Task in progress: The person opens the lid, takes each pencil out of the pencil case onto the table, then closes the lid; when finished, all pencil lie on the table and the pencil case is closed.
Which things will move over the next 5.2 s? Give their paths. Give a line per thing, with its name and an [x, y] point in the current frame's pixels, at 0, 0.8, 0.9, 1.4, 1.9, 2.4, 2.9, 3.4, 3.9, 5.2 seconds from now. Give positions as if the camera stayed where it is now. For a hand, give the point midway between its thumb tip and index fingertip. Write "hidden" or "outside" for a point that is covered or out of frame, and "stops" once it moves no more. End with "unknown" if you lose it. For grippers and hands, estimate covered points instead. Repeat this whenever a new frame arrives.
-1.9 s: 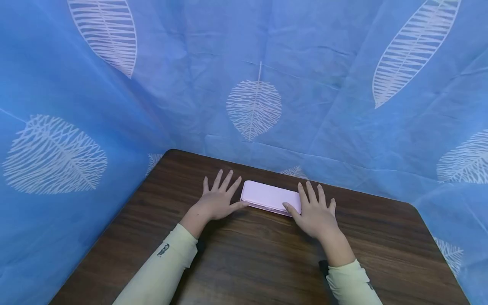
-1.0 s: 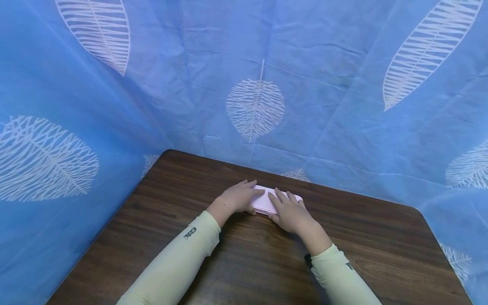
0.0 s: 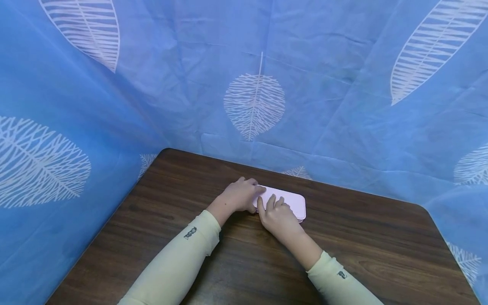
pink pencil case: [278, 203] [271, 199] [272, 200] [277, 193] stops
left hand: [267, 199] [261, 189] [260, 188] [260, 188] [263, 194] [261, 196] [260, 196] unknown
right hand: [268, 204] [278, 196] [281, 193] [283, 178] [281, 189] [279, 190] [283, 187] [284, 195] stops

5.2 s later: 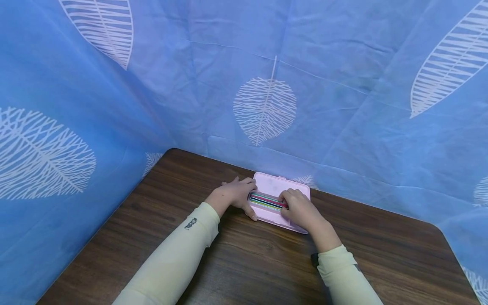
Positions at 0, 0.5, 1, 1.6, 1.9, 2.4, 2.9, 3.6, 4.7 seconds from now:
red pencil: [276, 202] [276, 203] [278, 201] [313, 208] [328, 217] [334, 225] [335, 229] stops
right hand: [288, 206] [286, 206] [289, 203] [316, 209] [334, 217] [339, 225] [340, 229] [332, 217] [282, 206]

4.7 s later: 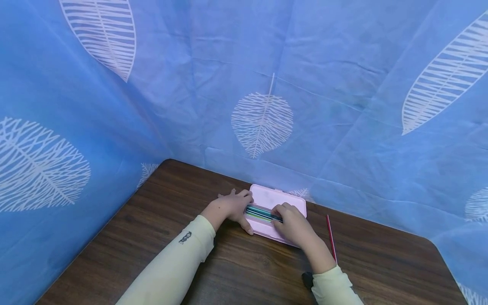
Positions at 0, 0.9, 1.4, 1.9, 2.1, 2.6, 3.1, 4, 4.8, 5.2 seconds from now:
dark blue pencil: [270, 218] [268, 217] [266, 218] [268, 217] [268, 217] [269, 216] [274, 216] [296, 225] [324, 235] [332, 239]
right hand: [278, 219] [275, 218] [274, 219] [274, 219] [274, 218] [273, 218] [276, 217] [291, 217] [319, 224] [331, 228]

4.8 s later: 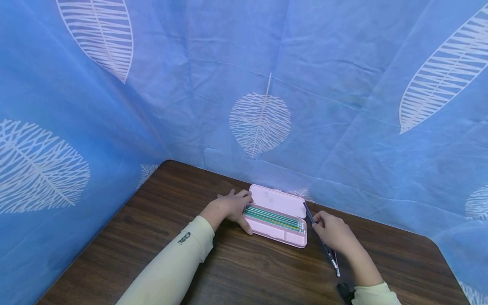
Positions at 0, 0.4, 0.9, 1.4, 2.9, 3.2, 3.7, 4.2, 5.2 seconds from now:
dark blue pencil: [320, 235] [329, 239] [339, 246] [336, 246] [332, 237] stops
right hand: [318, 224] [331, 228] [341, 232] [339, 232] [296, 214] [282, 213] [278, 214] [276, 216] [275, 220]

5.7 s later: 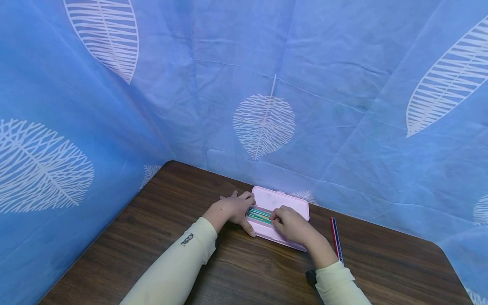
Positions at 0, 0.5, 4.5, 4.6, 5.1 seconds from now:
green pencil: [271, 219] [270, 218] [344, 255] stops
right hand: [278, 223] [278, 221] [341, 235] [335, 232] [297, 223]

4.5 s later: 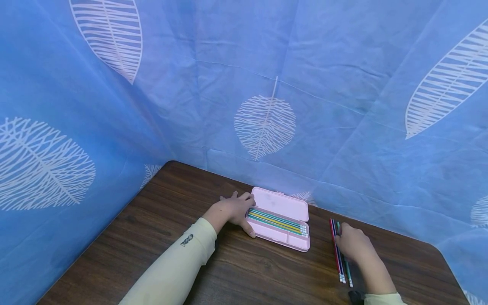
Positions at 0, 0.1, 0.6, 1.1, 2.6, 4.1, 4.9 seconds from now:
yellow pencil: [277, 224] [277, 224] [277, 224] [277, 224] [270, 221] [274, 221] [298, 221]
right hand: [340, 236] [335, 233] [297, 223] [283, 221] [280, 225] [280, 223] [301, 222]

